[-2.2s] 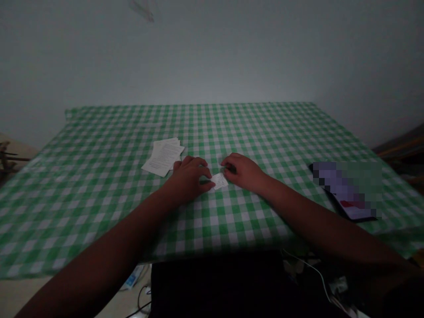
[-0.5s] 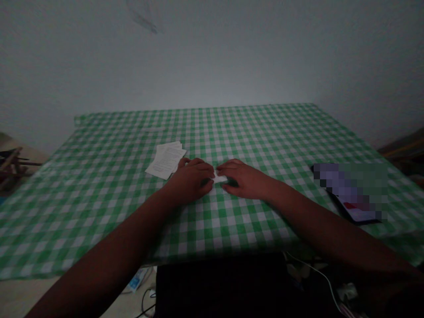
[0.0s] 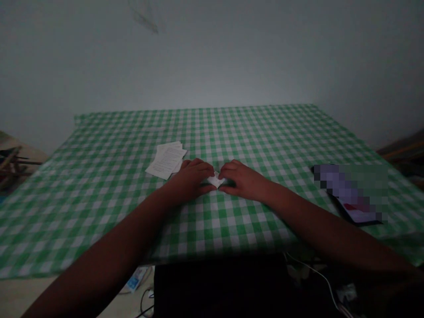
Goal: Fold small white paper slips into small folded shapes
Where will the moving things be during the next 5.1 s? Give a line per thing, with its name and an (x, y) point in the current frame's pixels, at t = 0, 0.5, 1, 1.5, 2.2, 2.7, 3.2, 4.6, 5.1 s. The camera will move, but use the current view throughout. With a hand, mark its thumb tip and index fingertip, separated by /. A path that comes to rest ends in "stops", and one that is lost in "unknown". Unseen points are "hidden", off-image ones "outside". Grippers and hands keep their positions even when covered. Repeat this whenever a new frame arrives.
small folded white paper slip: (217, 181) (217, 176) (216, 174) (216, 172) (218, 180) stops
left hand: (213, 188)/(215, 178) (214, 183)/(215, 178) (212, 176)/(211, 178) (212, 173)/(210, 174) (217, 183)/(217, 184) (213, 179)/(215, 175) (213, 180)/(217, 176) (218, 185)/(218, 179) (210, 185)/(217, 178)
right hand: (221, 190)/(218, 182) (220, 181)/(219, 182) (220, 174)/(223, 177) (219, 172)/(222, 173) (221, 180)/(218, 179) (220, 180)/(217, 178) (220, 180)/(217, 178) (219, 179)/(220, 176) (218, 179)/(220, 176)

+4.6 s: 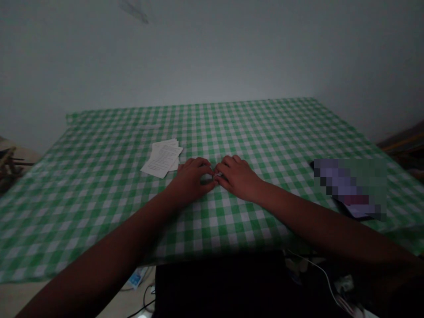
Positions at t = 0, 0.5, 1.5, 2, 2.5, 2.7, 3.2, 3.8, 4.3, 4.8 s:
left hand: (215, 183)/(215, 177) (207, 183)/(214, 176) (209, 179)/(213, 176) (214, 175)/(210, 175) (211, 176)/(209, 175) (210, 175)/(209, 175) (210, 175)/(209, 175) (214, 181)/(209, 176) stops
right hand: (217, 178)/(218, 174) (216, 177)/(218, 174) (219, 172)/(221, 172) (217, 178)/(219, 175) (217, 176)/(218, 174) (216, 180)/(217, 173) (218, 176)/(217, 175) (220, 179)/(219, 176) (219, 175)/(225, 175) (224, 170)/(227, 169)

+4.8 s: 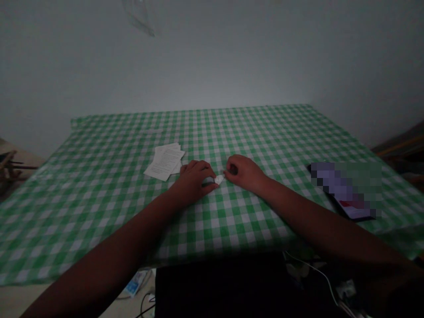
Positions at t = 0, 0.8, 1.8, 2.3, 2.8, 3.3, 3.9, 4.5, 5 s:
left hand: (216, 186)/(216, 180) (216, 186)/(216, 180) (216, 184)/(216, 176) (217, 185)/(220, 181) (212, 186)/(220, 182) (213, 194)/(224, 184) (212, 197)/(225, 187) (213, 197)/(226, 187) (217, 185)/(218, 184)
right hand: (225, 173)/(228, 172) (228, 174)/(232, 174) (219, 174)/(222, 169) (220, 173)/(224, 171) (226, 166)/(227, 167) (228, 179)/(222, 180) (233, 178)/(225, 168) (231, 179)/(225, 170) (231, 175)/(224, 170)

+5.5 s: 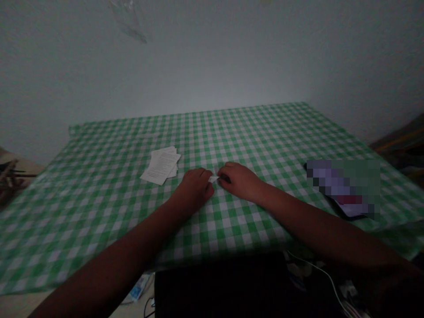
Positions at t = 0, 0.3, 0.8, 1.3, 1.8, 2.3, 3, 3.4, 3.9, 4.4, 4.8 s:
left hand: (209, 185)/(213, 179) (209, 184)/(212, 179) (209, 182)/(216, 176) (210, 182)/(215, 173) (214, 180)/(216, 173) (210, 181)/(214, 173) (210, 182)/(213, 177) (207, 185)/(214, 183) (204, 186)/(213, 186) (201, 188)/(213, 188) (200, 192)/(216, 189)
right hand: (220, 180)/(220, 181) (222, 177)/(223, 178) (219, 181)/(219, 184) (216, 179)/(215, 180) (215, 178)/(214, 177) (215, 177)/(214, 176) (218, 180)/(214, 181) (219, 182)/(215, 185) (221, 183)/(212, 187) (223, 188)/(214, 189) (226, 190)/(216, 191)

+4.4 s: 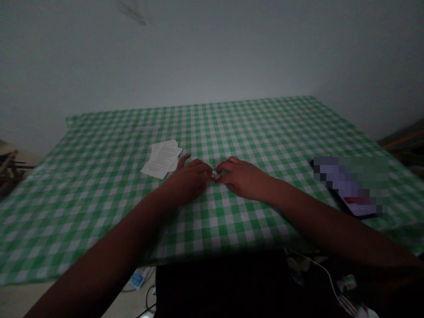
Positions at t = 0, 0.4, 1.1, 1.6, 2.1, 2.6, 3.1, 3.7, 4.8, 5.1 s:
left hand: (203, 183)/(215, 183) (202, 187)/(218, 184) (205, 190)/(217, 186) (204, 191)/(217, 185) (213, 182)/(213, 183) (213, 184)/(215, 182) (213, 184)/(214, 184) (212, 184)/(213, 186) (213, 185)/(217, 185) (212, 181)/(215, 182)
right hand: (225, 183)/(216, 184) (228, 185)/(217, 186) (225, 187)/(215, 182) (225, 187)/(217, 186) (222, 178)/(217, 181) (220, 179)/(224, 177) (221, 181)/(227, 180) (221, 182)/(227, 181) (222, 179)/(224, 179) (220, 183)/(221, 185)

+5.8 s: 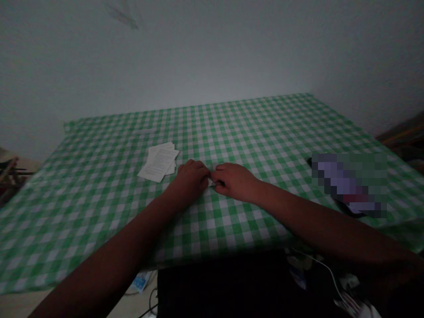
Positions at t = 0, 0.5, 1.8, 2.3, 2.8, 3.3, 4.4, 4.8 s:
small folded white paper slip: (211, 182) (210, 181) (212, 177) (212, 178) (213, 176) (212, 169) (211, 167) (210, 170)
left hand: (205, 179)/(208, 180) (202, 170)/(204, 174) (212, 181)/(212, 182) (210, 175)/(212, 178) (210, 173)/(210, 177) (204, 166)/(204, 170) (207, 174)/(205, 168) (208, 175)/(208, 168)
right hand: (215, 186)/(218, 186) (216, 183)/(219, 186) (215, 175)/(216, 177) (212, 176)/(215, 178) (213, 173)/(217, 177) (217, 164)/(219, 167) (217, 165)/(219, 165) (217, 171)/(218, 168)

